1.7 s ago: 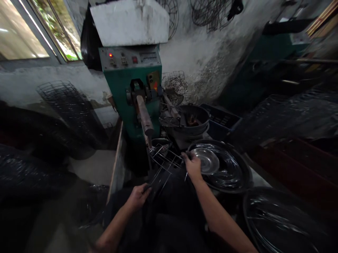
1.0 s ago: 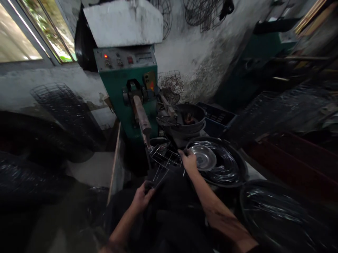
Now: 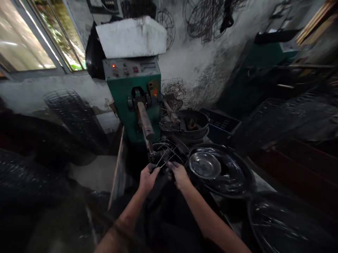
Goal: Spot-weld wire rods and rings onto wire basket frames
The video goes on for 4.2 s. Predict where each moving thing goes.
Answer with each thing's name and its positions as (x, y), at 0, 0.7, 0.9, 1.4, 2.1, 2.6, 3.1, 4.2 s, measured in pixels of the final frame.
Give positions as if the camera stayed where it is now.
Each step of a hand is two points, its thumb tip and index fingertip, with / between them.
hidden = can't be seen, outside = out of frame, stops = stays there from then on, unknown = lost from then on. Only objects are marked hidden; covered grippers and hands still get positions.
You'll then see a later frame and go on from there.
wire basket frame: (166, 157) (164, 152) (164, 151) (163, 150) (164, 150) (163, 154) (164, 153) (162, 149)
left hand: (159, 167)/(158, 169) (151, 164)/(151, 165) (150, 162)/(150, 163) (150, 159)/(150, 160) (149, 158)/(150, 160) (154, 166)/(155, 159) (154, 165)/(155, 160) (150, 159)/(152, 158)
right hand: (167, 161)/(168, 166) (156, 159)/(158, 164) (155, 157)/(157, 162) (154, 154)/(156, 158) (154, 153)/(155, 158) (156, 158)/(159, 164) (157, 158)/(158, 164) (154, 153)/(154, 158)

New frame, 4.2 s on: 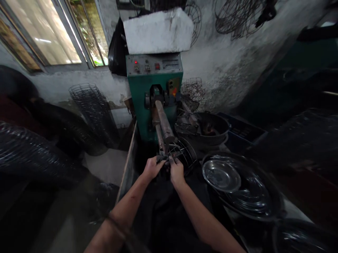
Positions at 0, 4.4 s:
wire basket frame: (178, 153) (185, 159)
left hand: (165, 161)/(166, 160) (177, 172)/(175, 173)

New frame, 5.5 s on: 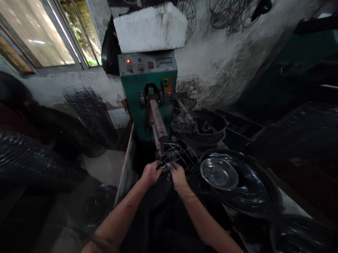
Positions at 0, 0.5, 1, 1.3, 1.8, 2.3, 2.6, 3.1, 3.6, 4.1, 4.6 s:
wire basket frame: (177, 157) (175, 153) (174, 154) (173, 152) (173, 155) (165, 166) (162, 173) (139, 192) (126, 217) (123, 222) (117, 224)
left hand: (163, 167)/(163, 168) (161, 161)/(161, 162) (160, 159)/(160, 159) (159, 157)/(158, 157) (158, 156)/(157, 156) (154, 168)/(152, 170) (151, 170)/(152, 171) (127, 172)/(125, 178) (103, 194)/(100, 203) (103, 196)/(105, 199) (98, 179)/(103, 177)

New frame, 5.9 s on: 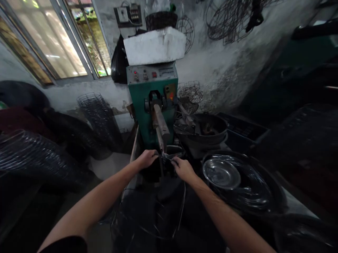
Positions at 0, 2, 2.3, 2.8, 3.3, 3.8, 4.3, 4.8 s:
wire basket frame: (151, 199) (152, 195) (155, 194) (155, 194) (155, 193) (155, 195) (153, 195) (157, 199)

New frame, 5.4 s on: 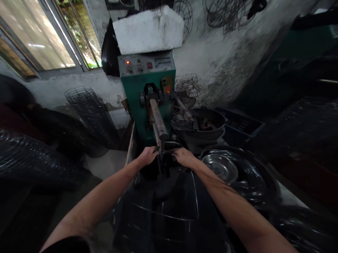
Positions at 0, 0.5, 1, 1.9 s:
left hand: (158, 152)/(157, 155) (154, 154)/(154, 157) (147, 155)/(145, 158) (147, 155)/(145, 159)

